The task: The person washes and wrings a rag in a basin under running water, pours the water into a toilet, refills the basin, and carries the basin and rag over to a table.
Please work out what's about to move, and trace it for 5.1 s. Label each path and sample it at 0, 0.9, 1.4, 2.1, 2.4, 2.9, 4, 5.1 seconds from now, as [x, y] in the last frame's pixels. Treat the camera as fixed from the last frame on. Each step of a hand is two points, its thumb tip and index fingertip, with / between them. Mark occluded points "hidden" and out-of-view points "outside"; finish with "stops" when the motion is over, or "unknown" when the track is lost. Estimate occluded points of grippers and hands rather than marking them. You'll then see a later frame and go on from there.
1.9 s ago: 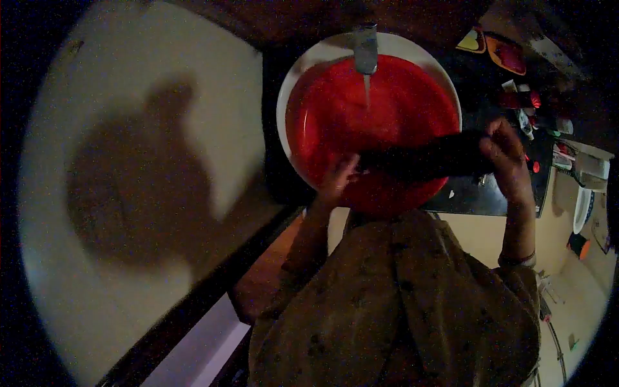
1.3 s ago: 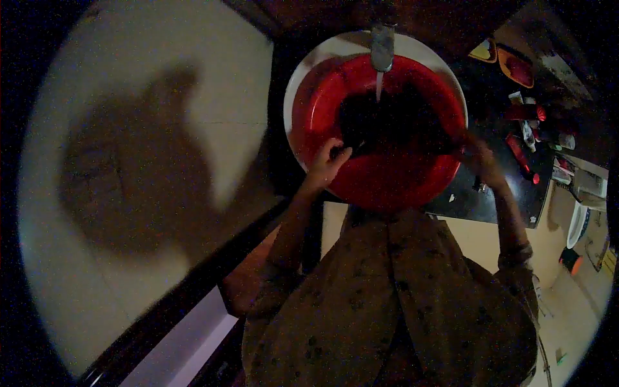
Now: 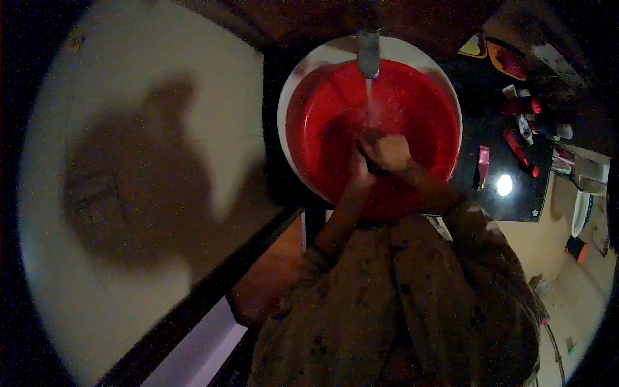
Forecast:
dark purple rag: [371, 158] [367, 140] [373, 143] [389, 134] [375, 138] [348, 164] [319, 212] [506, 246]
red plastic basin: [372, 137] [372, 137] [372, 137] [372, 137] [372, 137] [372, 137] [389, 148] [511, 248]
left hand: [351, 143]/[365, 136] [353, 145]/[340, 129] [362, 131]/[373, 128] [371, 132]/[378, 126] [369, 140]/[380, 135] [329, 146]/[335, 139] [318, 187]/[320, 176] [520, 236]/[522, 225]
right hand: [366, 149]/[367, 140] [376, 151]/[370, 133] [394, 151]/[384, 136] [382, 129]/[386, 121] [369, 136]/[373, 130] [372, 117]/[369, 83] [466, 134]/[469, 122] [520, 287]/[521, 287]

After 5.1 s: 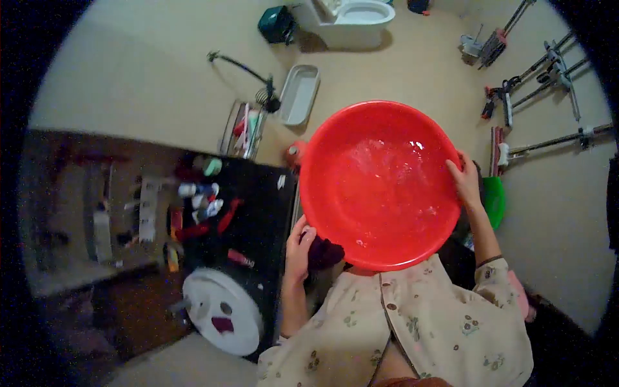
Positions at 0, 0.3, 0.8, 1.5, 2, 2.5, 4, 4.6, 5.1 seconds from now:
dark purple rag: [324, 253] [367, 123] [381, 28] [372, 3] [368, 0] outside [477, 143] [451, 256] [326, 369]
red plastic basin: [381, 185] [423, 109] [418, 26] [395, 3] outside outside [369, 165] [248, 319] [229, 311]
left hand: [312, 229]/[308, 214] [364, 99]/[363, 96] [377, 16]/[378, 20] outside/[367, 2] outside outside [473, 136]/[470, 147] [445, 261]/[449, 272] [328, 376]/[320, 371]
right hand: [448, 161]/[452, 152] [477, 106]/[479, 102] [454, 18]/[456, 17] outside outside outside [354, 90]/[340, 99] [238, 294]/[232, 288] [218, 300]/[209, 291]

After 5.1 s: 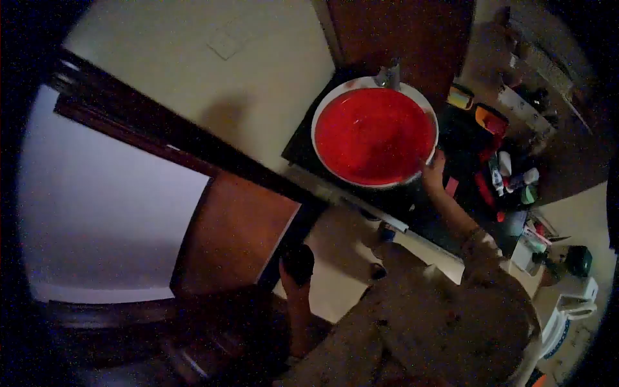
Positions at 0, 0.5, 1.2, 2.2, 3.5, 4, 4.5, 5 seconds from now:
dark purple rag: [298, 263] [330, 195] [341, 125] [366, 112] [356, 118] [358, 117] [364, 125] [377, 144]
left hand: [286, 264]/[295, 254] [317, 184]/[329, 180] [341, 126]/[341, 118] [311, 108]/[309, 104] [336, 106]/[339, 97] [352, 111]/[352, 108] [326, 108]/[318, 106] [359, 151]/[357, 136]
right hand: [418, 155]/[429, 145] [393, 71]/[383, 59] [350, 133]/[356, 124] [430, 127]/[424, 122] [388, 132]/[386, 115] [364, 127]/[367, 125] [427, 137]/[428, 135] [365, 152]/[364, 137]

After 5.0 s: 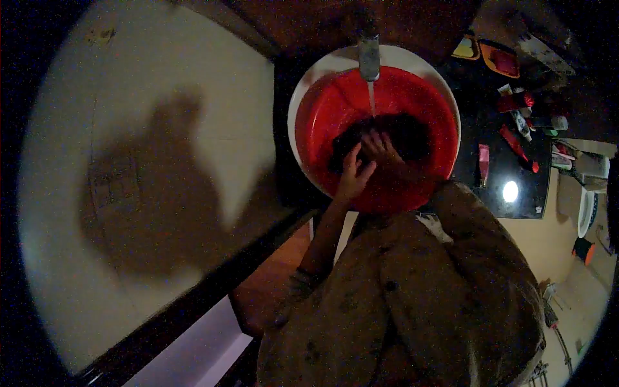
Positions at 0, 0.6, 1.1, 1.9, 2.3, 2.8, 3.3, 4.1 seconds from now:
dark purple rag: [387, 138] [369, 150] [383, 159] [389, 130] [371, 138] [378, 129] [386, 126] [380, 164]
left hand: [374, 164]/[359, 142] [368, 163]/[370, 158] [386, 171]/[380, 153] [314, 142]/[306, 135] [286, 133]/[275, 123] [299, 146]/[293, 129] [301, 147]/[299, 131] [376, 169]/[371, 154]
right hand: [373, 150]/[363, 132] [393, 161]/[391, 146] [386, 145]/[380, 140] [453, 98]/[449, 85] [451, 113]/[441, 88] [442, 131]/[429, 106] [459, 102]/[448, 93] [403, 151]/[388, 126]

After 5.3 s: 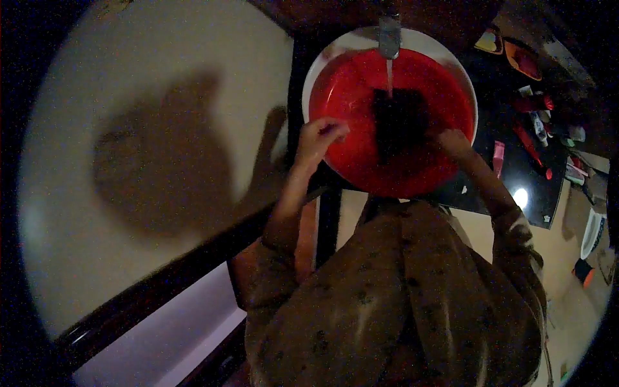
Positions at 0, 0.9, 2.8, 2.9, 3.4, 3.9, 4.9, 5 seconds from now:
dark purple rag: [399, 122] [397, 127] [412, 138] [412, 138] [412, 138] [412, 138] hidden hidden
left hand: [345, 131]/[347, 128] [339, 129]/[370, 98] [355, 182]/[360, 161] [350, 169]/[357, 150] [477, 189]/[481, 177] [587, 293]/[591, 288] unknown
right hand: [433, 142]/[429, 134] [406, 135]/[402, 116] [580, 208]/[581, 192] [587, 217]/[584, 204] [581, 302]/[578, 297] unknown

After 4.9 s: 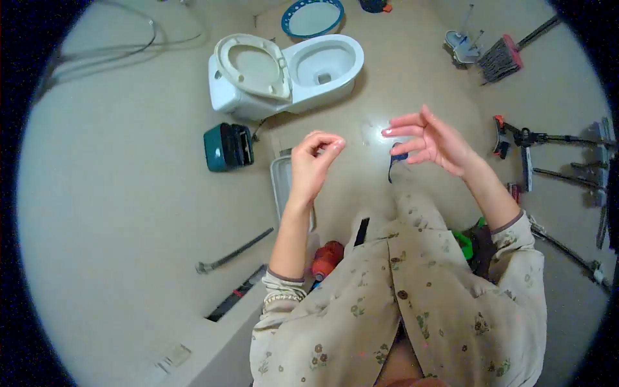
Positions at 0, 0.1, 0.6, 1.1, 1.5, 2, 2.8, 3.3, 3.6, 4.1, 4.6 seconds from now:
left hand: [340, 144]/[339, 144] [337, 100]/[338, 101] [319, 25]/[319, 27] [339, 25]/[342, 28] [335, 27]/[336, 29] [322, 53]/[321, 54] [321, 97]/[312, 86] [286, 56]/[302, 55] [267, 25]/[291, 19] [259, 23]/[294, 11] [330, 180]/[336, 170]
right hand: [424, 106]/[393, 125] [430, 70]/[403, 84] [419, 33]/[404, 40] [359, 8]/[349, 15] [377, 22]/[368, 28] [406, 67]/[401, 72] [389, 86]/[389, 89] [391, 87]/[390, 89] [378, 50]/[376, 52] [286, 10]/[280, 11] [308, 63]/[309, 66]

